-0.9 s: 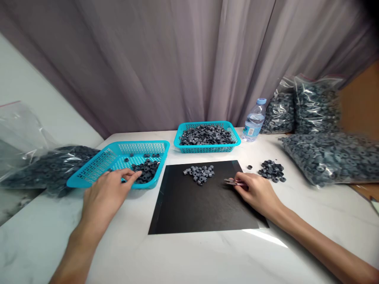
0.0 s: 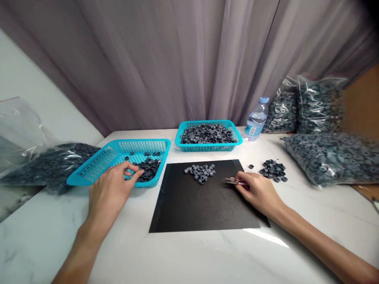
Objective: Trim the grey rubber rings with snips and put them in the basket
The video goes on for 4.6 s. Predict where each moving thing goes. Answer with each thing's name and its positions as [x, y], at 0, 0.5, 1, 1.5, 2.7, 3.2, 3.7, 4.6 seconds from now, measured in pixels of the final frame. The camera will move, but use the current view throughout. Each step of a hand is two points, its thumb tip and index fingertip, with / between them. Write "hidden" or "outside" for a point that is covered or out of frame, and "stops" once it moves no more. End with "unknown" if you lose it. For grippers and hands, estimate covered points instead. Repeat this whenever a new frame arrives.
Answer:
grey rubber ring: hidden hidden [172, 178] [200, 199] [211, 206] [212, 206] [210, 203] [207, 197]
left hand: [142, 169]/[137, 174] [148, 167]/[144, 164] [176, 180]/[174, 175] [195, 204]/[202, 200] [212, 210]/[216, 206] [211, 208]/[216, 204] [210, 203]/[211, 202] [210, 200]/[212, 195]

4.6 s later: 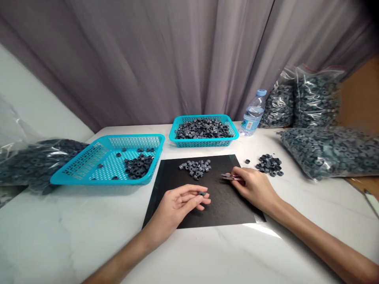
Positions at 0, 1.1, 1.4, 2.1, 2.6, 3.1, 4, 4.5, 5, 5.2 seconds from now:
metal thread snips: [230, 177] [229, 178] [229, 179] [228, 180] [225, 182] [223, 184] [226, 176] [227, 162] [219, 184] [223, 189]
grey rubber ring: hidden hidden hidden hidden hidden [178, 172] [199, 174] [201, 183] stops
left hand: [204, 197]/[207, 192] [187, 188]/[192, 182] [134, 162]/[130, 167] [183, 181]/[183, 170] [182, 173]/[181, 165] [177, 173]/[180, 174] [201, 174]/[204, 171] [206, 189]/[203, 183] stops
right hand: [234, 179]/[235, 182] [234, 180]/[235, 183] [233, 180]/[234, 183] [232, 181]/[233, 184] [231, 182]/[232, 185] [229, 183]/[229, 187] [227, 174]/[228, 180] [225, 163]/[228, 171] [216, 178]/[222, 184] [217, 183]/[221, 189]

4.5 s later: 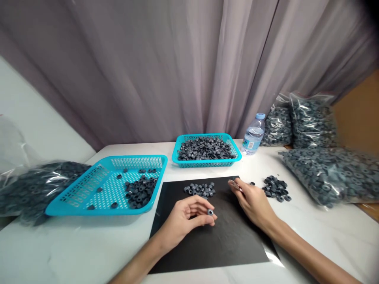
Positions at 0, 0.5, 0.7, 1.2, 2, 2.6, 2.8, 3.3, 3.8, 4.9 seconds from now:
metal thread snips: [235, 186] [229, 212] [233, 219] [228, 217] [228, 239] [228, 238] [229, 238] [231, 241] [237, 238] [230, 211]
grey rubber ring: [210, 213] [210, 213] [212, 213] [208, 213] [214, 216] [215, 216] [215, 218] [214, 214] [218, 214] [219, 220]
left hand: [216, 220]/[212, 212] [217, 220]/[213, 211] [217, 219]/[214, 212] [216, 217]/[211, 214] [216, 212]/[218, 223] [217, 211]/[220, 222] [218, 213]/[219, 222] [217, 210]/[218, 223] [217, 211]/[223, 211] [222, 224]/[221, 222]
right hand: [233, 187]/[236, 196] [225, 206]/[232, 212] [227, 212]/[231, 218] [227, 217]/[226, 222] [225, 227]/[217, 215] [223, 223]/[218, 216] [223, 223]/[218, 217] [225, 224]/[218, 218] [227, 219]/[223, 217] [225, 202]/[213, 198]

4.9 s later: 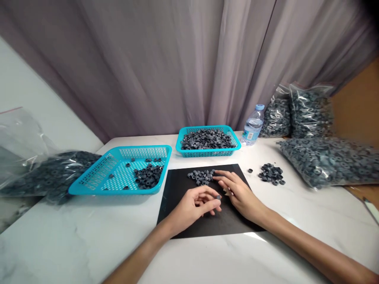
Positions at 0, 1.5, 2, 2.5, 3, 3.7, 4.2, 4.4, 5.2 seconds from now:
metal thread snips: [228, 191] [229, 193] [230, 191] [232, 187] [230, 182] [228, 179] [228, 182] [227, 185] [233, 190]
grey rubber ring: hidden hidden hidden [216, 194] [215, 192] [214, 186] [214, 187] [214, 187] [217, 191]
left hand: [220, 200]/[220, 199] [150, 166]/[149, 171] [184, 174]/[184, 170] [218, 199]/[219, 195] [215, 197]/[217, 191] [215, 189]/[215, 185] [215, 188]/[217, 184] [214, 186]/[215, 185] [219, 192]/[221, 188]
right hand: [223, 184]/[213, 181] [222, 187]/[223, 187] [222, 185]/[222, 183] [221, 187]/[223, 196] [221, 188]/[220, 194] [224, 182]/[220, 194] [224, 180]/[220, 195] [225, 176]/[220, 195] [220, 190]/[218, 188]

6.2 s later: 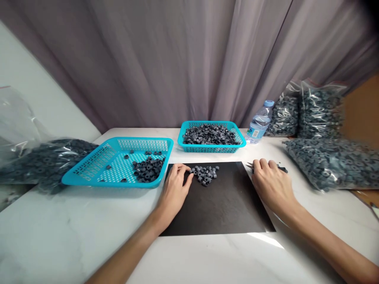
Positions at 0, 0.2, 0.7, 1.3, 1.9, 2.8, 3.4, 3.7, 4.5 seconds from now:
metal thread snips: [250, 166] [249, 168] [253, 169] [236, 207] [242, 198] [243, 199] [245, 197] [244, 197] hidden
grey rubber ring: hidden [193, 171] [195, 169] [218, 186] stops
left hand: [190, 174]/[194, 171] [191, 175]/[193, 176] [195, 173]/[192, 175] [219, 187]/[219, 181] [222, 192]/[221, 182] [222, 192]/[222, 184] [224, 193]/[222, 188] [223, 192]/[221, 187] [224, 191]/[220, 185]
right hand: [259, 172]/[257, 173] [260, 173]/[257, 172] [259, 173]/[260, 173] [224, 194]/[226, 186] [224, 193]/[223, 188] [226, 195]/[224, 186] [228, 194]/[223, 189] [227, 195]/[223, 191] [235, 184]/[225, 185]

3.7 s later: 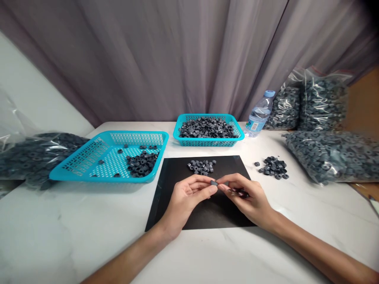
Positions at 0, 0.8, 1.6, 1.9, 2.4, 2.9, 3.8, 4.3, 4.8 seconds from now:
metal thread snips: [239, 192] hidden [233, 191] [234, 191] [232, 193] [232, 191] [225, 173] [220, 177] [219, 180]
left hand: [218, 187]/[216, 182] [218, 186]/[215, 180] [212, 193]/[211, 188] [213, 194]/[213, 190] [210, 193]/[218, 189] [212, 192]/[218, 187] [212, 178]/[212, 174] [209, 177]/[212, 174] [213, 179]/[213, 173]
right hand: [222, 190]/[219, 186] [231, 179]/[221, 180] [216, 194]/[217, 190] [218, 194]/[218, 193] [218, 192]/[217, 192] [219, 190]/[215, 190] [229, 182]/[221, 159] [228, 183]/[214, 174] [227, 185]/[214, 177]

